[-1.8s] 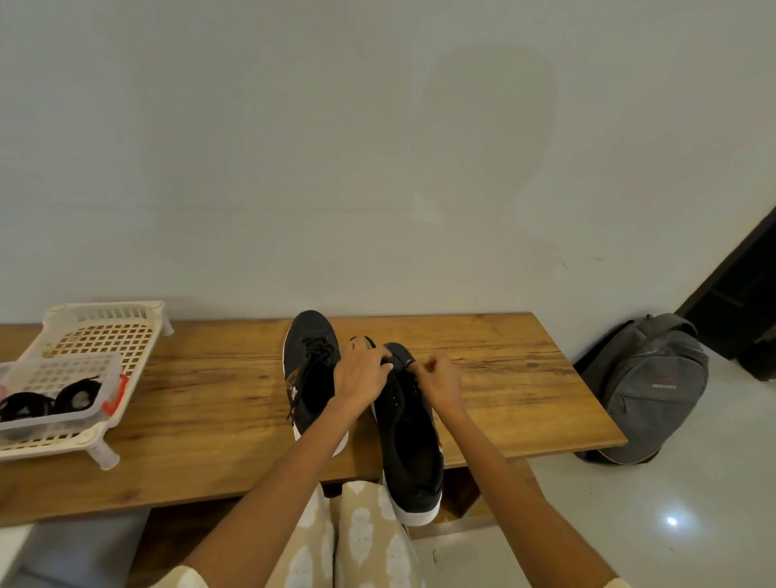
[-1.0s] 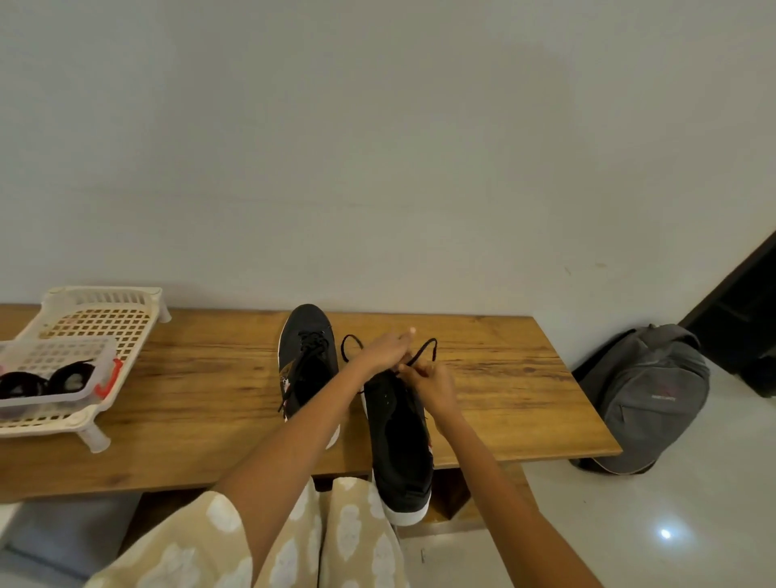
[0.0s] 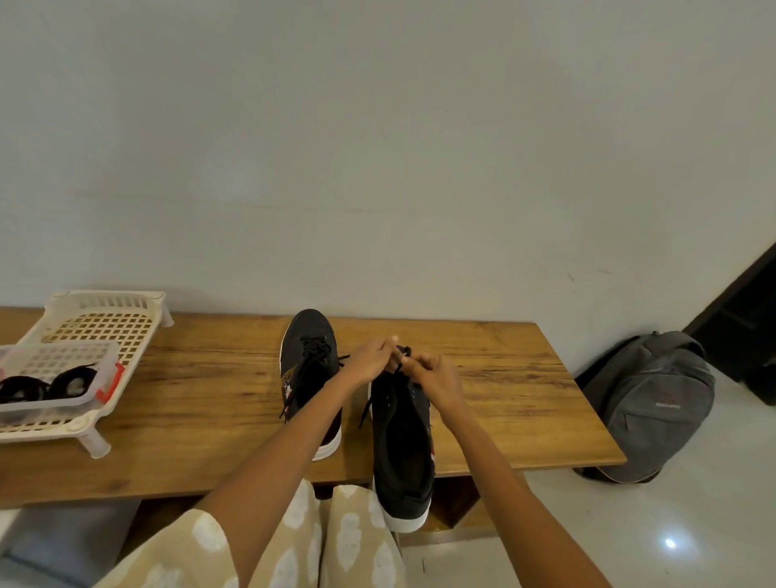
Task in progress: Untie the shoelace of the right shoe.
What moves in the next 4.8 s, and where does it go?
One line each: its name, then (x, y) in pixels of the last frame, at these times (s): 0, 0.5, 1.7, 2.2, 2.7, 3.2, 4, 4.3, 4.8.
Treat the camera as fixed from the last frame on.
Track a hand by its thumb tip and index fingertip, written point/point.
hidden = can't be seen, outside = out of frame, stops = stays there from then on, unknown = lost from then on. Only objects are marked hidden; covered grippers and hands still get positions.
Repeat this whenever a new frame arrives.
black shoelace: (401, 356) (443, 339) (402, 377) (397, 366) (403, 363) (398, 348) (392, 329) (413, 338) (405, 367)
left hand: (396, 338)/(401, 362) (405, 371)/(407, 377) (392, 363)/(386, 373) (411, 381)/(413, 362) (399, 353)/(402, 357) (419, 367)/(419, 370) (417, 369)/(417, 377) (411, 386)/(425, 379) (406, 361)/(411, 368)
right hand: (401, 359)/(395, 367) (477, 309)/(468, 310) (411, 373)/(403, 370) (408, 370)/(417, 383) (404, 362)/(409, 373) (387, 317)/(391, 320) (397, 304)/(400, 306) (425, 311)/(422, 316) (412, 383)/(413, 389)

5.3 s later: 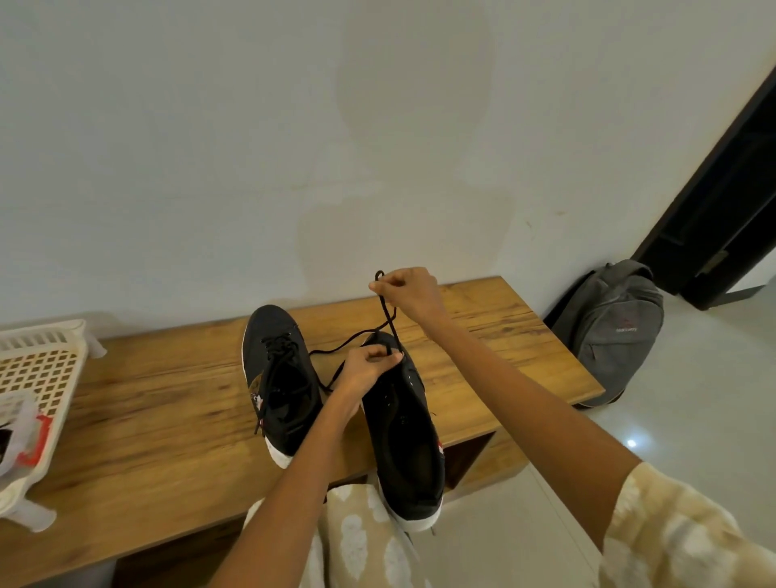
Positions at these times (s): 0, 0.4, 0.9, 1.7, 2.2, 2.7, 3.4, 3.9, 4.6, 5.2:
black sneaker with white sole: (403, 433) (403, 432) (402, 436) (402, 434) (400, 432) (402, 428) (399, 420) (398, 419) (402, 408) (402, 408)
black shoelace: (388, 315) (384, 337) (383, 333) (412, 319) (388, 340) (411, 276) (408, 323) (399, 319) (416, 325) (425, 323)
left hand: (403, 353)/(400, 357) (380, 345)/(391, 353) (395, 336)/(401, 349) (388, 353)/(393, 356) (375, 337)/(383, 342) (381, 344)/(382, 356) (366, 333)/(370, 328) (371, 338)/(378, 332) (385, 320)/(394, 309) (423, 307)/(419, 287)
right hand: (371, 282)/(375, 286) (390, 363)/(392, 363) (379, 364)/(379, 372) (428, 293)/(425, 299) (377, 350)/(379, 363) (429, 220)/(421, 228) (386, 358)/(383, 351) (394, 301)/(396, 303) (426, 316)/(426, 311) (421, 317)/(419, 316)

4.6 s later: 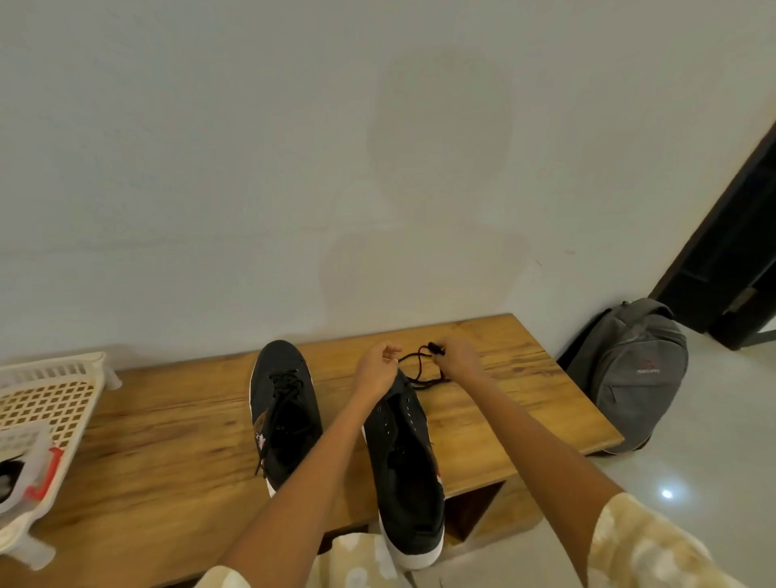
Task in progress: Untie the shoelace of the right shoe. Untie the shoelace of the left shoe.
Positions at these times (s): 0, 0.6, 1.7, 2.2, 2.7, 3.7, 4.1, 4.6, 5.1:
black sneaker with white sole: (404, 467) (404, 467) (404, 467) (404, 467) (404, 471) (388, 402) (375, 420) stops
black sneaker with white sole: (285, 415) (285, 415) (285, 415) (285, 415) (285, 415) (285, 415) (291, 422) (277, 470) (281, 483)
black shoelace: (422, 365) (431, 363) (525, 377) (516, 388) (521, 395) stops
black shoelace: (285, 386) (285, 386) (285, 386) (285, 386) (285, 386) (285, 386) (285, 386) (285, 386) (283, 430)
left hand: (391, 359)/(400, 347) (429, 347)/(426, 326) (522, 380)/(519, 376) (497, 365)/(484, 359) (395, 439)/(368, 405) (374, 389)/(369, 381) (282, 427)/(267, 392) (261, 501)/(249, 475) (256, 451)/(263, 425)
right hand: (433, 355)/(433, 350) (428, 356)/(426, 354) (525, 381)/(512, 384) (536, 364)/(525, 377) (411, 450)/(432, 429) (417, 381)/(417, 377) (308, 435)/(310, 405) (286, 502)/(283, 465) (287, 452)/(288, 450)

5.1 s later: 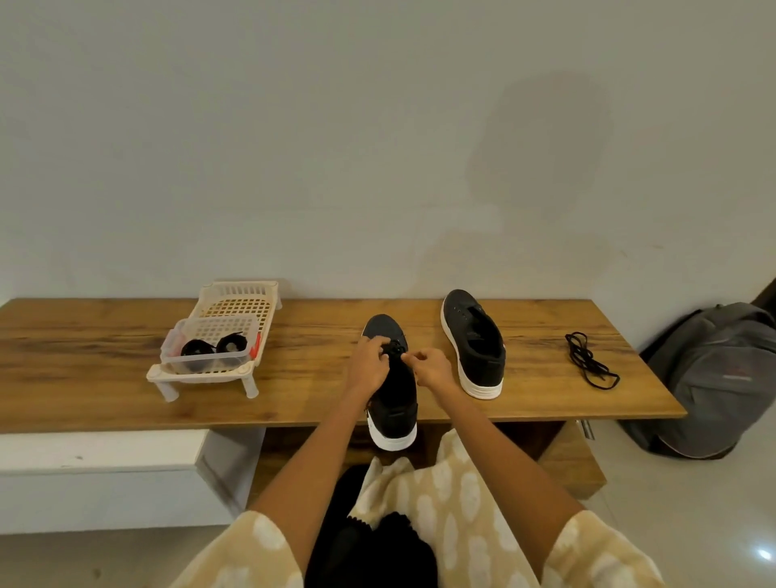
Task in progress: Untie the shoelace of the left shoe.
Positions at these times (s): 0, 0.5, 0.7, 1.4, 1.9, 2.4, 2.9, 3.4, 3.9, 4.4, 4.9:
black shoelace: (393, 352) (399, 338) (398, 332) (425, 327) (376, 325) (387, 346) (410, 320) (395, 347) (392, 349) (396, 353) (400, 343)
left hand: (383, 351)/(388, 337) (387, 339)/(392, 340) (386, 353)/(393, 341) (387, 330)/(392, 334) (357, 294)/(374, 303) (385, 320)/(371, 314) (381, 325)/(384, 335) (328, 338)/(331, 340) (379, 338)/(334, 313) (382, 355)/(391, 346) (394, 340)/(394, 344)
right hand: (404, 354)/(403, 356) (399, 323)/(399, 333) (398, 300)/(399, 312) (445, 279)/(437, 282) (411, 346)/(410, 330) (390, 345)/(400, 355) (434, 285)/(435, 297) (448, 312)/(439, 315) (403, 357)/(412, 343) (413, 356)/(415, 342) (402, 360)/(402, 350)

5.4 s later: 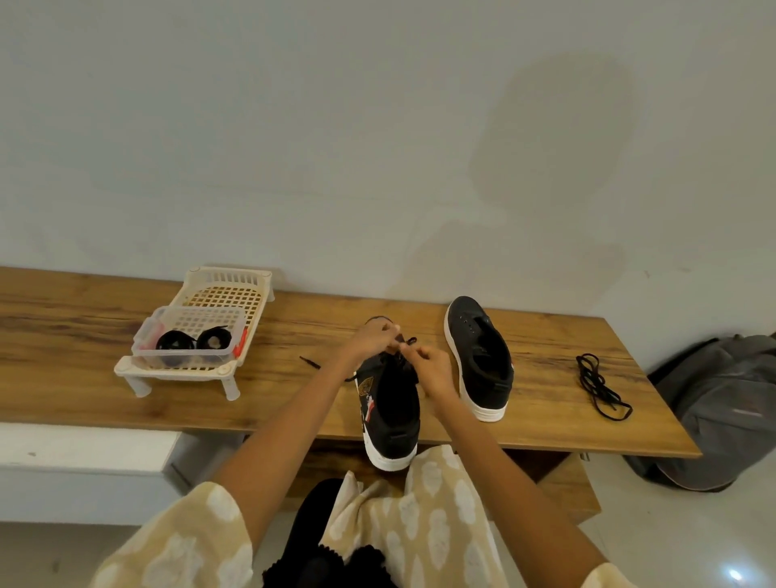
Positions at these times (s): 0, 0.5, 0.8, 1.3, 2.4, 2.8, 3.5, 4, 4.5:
black shoelace: (400, 344) (401, 331) (407, 330) (420, 357) (408, 363) (391, 358) (391, 346) (382, 345) (383, 322)
left hand: (399, 325)/(406, 335) (411, 318)/(412, 323) (404, 314)/(405, 345) (391, 375)/(391, 354) (389, 353)/(388, 356) (375, 336)/(375, 357) (393, 352)/(392, 352) (378, 331)/(386, 335) (395, 350)/(394, 350)
right hand: (399, 347)/(395, 359) (398, 352)/(389, 352) (396, 340)/(391, 350) (442, 322)/(439, 325) (413, 372)/(416, 357) (393, 366)/(391, 352) (366, 323)/(376, 331) (383, 355)/(388, 358) (374, 291)/(380, 300)

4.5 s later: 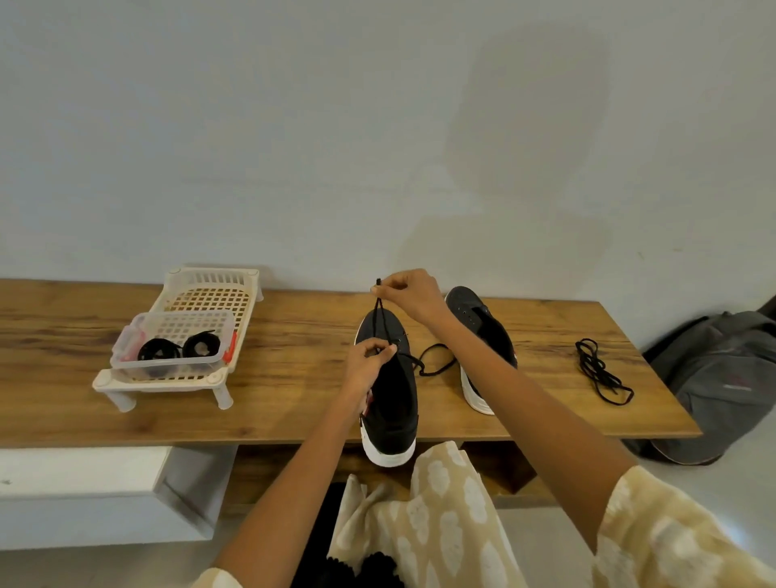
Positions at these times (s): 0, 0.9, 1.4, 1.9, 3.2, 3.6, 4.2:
black shoelace: (382, 319) (384, 340) (384, 347) (403, 346) (385, 336) (374, 301) (370, 319)
left hand: (395, 346)/(394, 347) (386, 345)/(389, 346) (393, 353)/(366, 332) (391, 346)/(393, 341) (379, 318)/(387, 324) (396, 338)/(400, 337) (382, 338)/(389, 332)
right hand: (371, 287)/(378, 295) (370, 322)/(376, 334) (392, 359)/(391, 340) (407, 356)/(409, 343) (388, 347)/(402, 357) (361, 261)/(368, 270) (376, 306)/(385, 321)

